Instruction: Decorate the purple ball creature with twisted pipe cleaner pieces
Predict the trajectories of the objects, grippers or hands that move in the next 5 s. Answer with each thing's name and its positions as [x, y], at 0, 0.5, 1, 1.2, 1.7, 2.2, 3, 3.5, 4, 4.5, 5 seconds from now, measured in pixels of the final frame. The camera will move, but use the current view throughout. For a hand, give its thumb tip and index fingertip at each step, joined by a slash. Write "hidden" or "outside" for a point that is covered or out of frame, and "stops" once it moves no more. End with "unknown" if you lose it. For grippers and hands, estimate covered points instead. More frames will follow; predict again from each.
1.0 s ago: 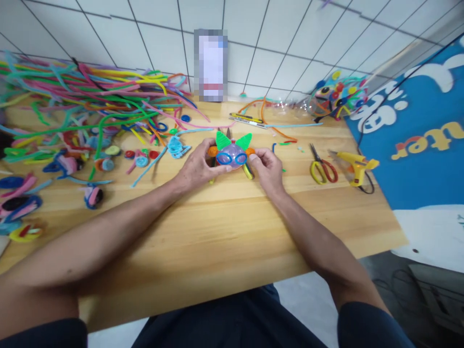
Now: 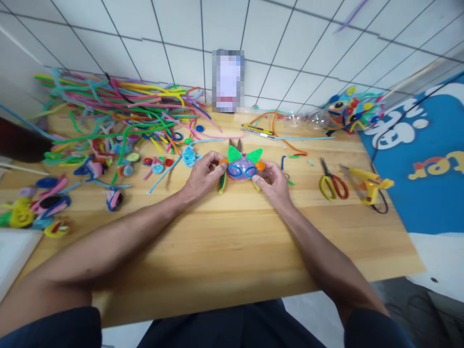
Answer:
left hand: [227, 164]/[223, 166] [236, 177]/[229, 152] [238, 178]/[231, 158] [239, 179]/[231, 156] [232, 174]/[226, 156] [228, 169]/[224, 161] [235, 178]/[230, 156] [236, 178]/[228, 158] [238, 181]/[230, 156] [224, 156]/[222, 152] [228, 152]/[220, 143]

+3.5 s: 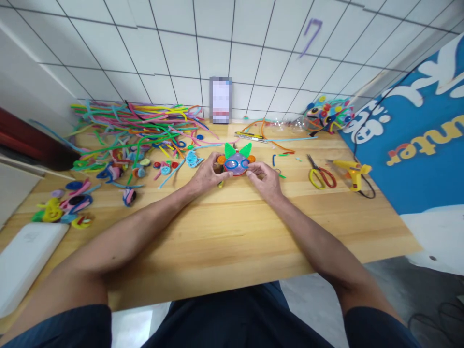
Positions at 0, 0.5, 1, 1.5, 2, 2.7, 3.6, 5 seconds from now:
left hand: [233, 173]/[226, 158] [235, 175]/[227, 156] [221, 153]/[219, 152] [224, 150]/[217, 145] [231, 176]/[221, 155] [229, 172]/[221, 156] [273, 240]/[271, 228] [268, 229]/[266, 235]

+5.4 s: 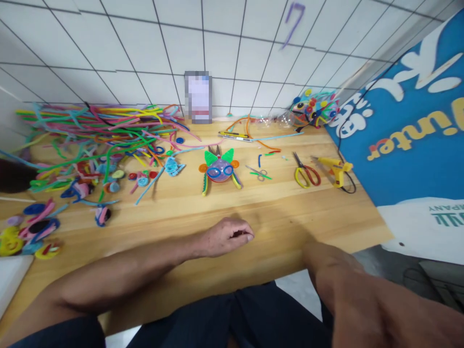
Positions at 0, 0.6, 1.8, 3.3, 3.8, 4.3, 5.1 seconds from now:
short dark blue pipe cleaner piece: [260, 160] [260, 160] [244, 199] [244, 195] [240, 191] [239, 188] [220, 162]
left hand: [252, 237]/[252, 241] [252, 236]/[253, 242] [237, 202]/[236, 198] [244, 202]/[239, 210] [236, 198]/[231, 208] [233, 194]/[229, 203] [208, 161]/[205, 158]

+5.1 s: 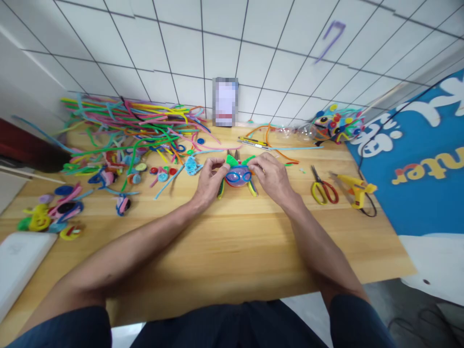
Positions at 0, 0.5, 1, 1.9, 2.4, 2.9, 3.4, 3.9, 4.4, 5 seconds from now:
short dark blue pipe cleaner piece: [239, 167] [240, 167] [239, 168] [239, 168] [261, 151] [267, 159] [264, 162] stops
left hand: [227, 165]/[224, 162] [232, 167]/[227, 165] [234, 168]/[228, 167] [232, 168]/[227, 168] [230, 164]/[227, 169] [242, 184]/[229, 162] [243, 186]/[229, 157] [244, 185]/[229, 156] [241, 182]/[225, 156] [227, 169]/[226, 159]
right hand: [250, 164]/[246, 169] [252, 166]/[246, 167] [251, 168]/[244, 167] [251, 167]/[245, 169] [272, 157]/[267, 158] [275, 164]/[271, 163] [273, 164]/[270, 164] [265, 178]/[265, 176] [256, 188]/[254, 187] [255, 188]/[254, 190]

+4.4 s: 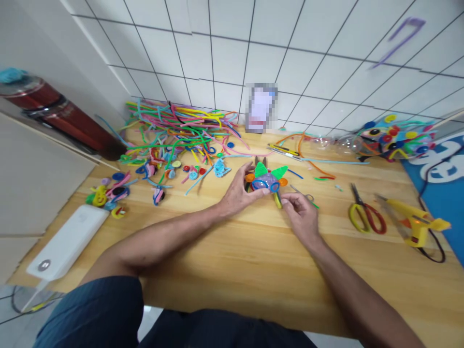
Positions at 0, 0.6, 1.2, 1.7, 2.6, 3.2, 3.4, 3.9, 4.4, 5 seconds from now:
left hand: [268, 191]/[254, 162] [255, 176]/[254, 166] [252, 172]/[255, 170] [252, 173]/[254, 170] [246, 170]/[255, 170] [248, 171]/[256, 171] [247, 167]/[254, 167] [209, 161]/[211, 161] [214, 159]/[212, 160] [172, 131]/[175, 127]
right hand: [282, 200]/[280, 198] [282, 200]/[279, 201] [278, 202]/[284, 214] stops

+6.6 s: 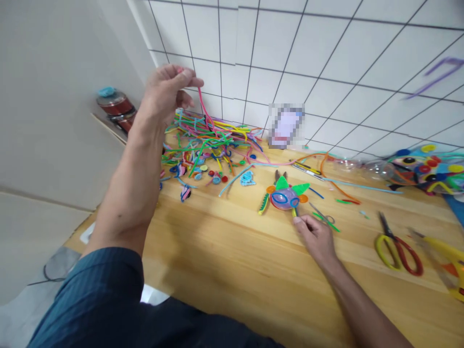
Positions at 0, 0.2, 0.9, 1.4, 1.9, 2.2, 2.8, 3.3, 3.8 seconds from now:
long hot pink pipe cleaner: [204, 108] [199, 102] [226, 93] [363, 246] [317, 253] [321, 252] [314, 243] [304, 245] [305, 234]
left hand: [190, 71]/[195, 75] [189, 63]/[195, 68] [173, 35]/[186, 30] [313, 230]/[321, 231] [282, 239]/[288, 240] [279, 240]/[279, 243] [281, 228]/[277, 238] [287, 233]/[285, 234] [277, 203]/[270, 215]
right hand: [295, 218]/[298, 230] [295, 218]/[297, 230] [297, 218]/[299, 229] [304, 269]/[300, 270] [292, 245]/[287, 249] [303, 247]/[296, 248] [310, 245]/[302, 247] [302, 246]/[296, 255] [323, 248]/[315, 256]

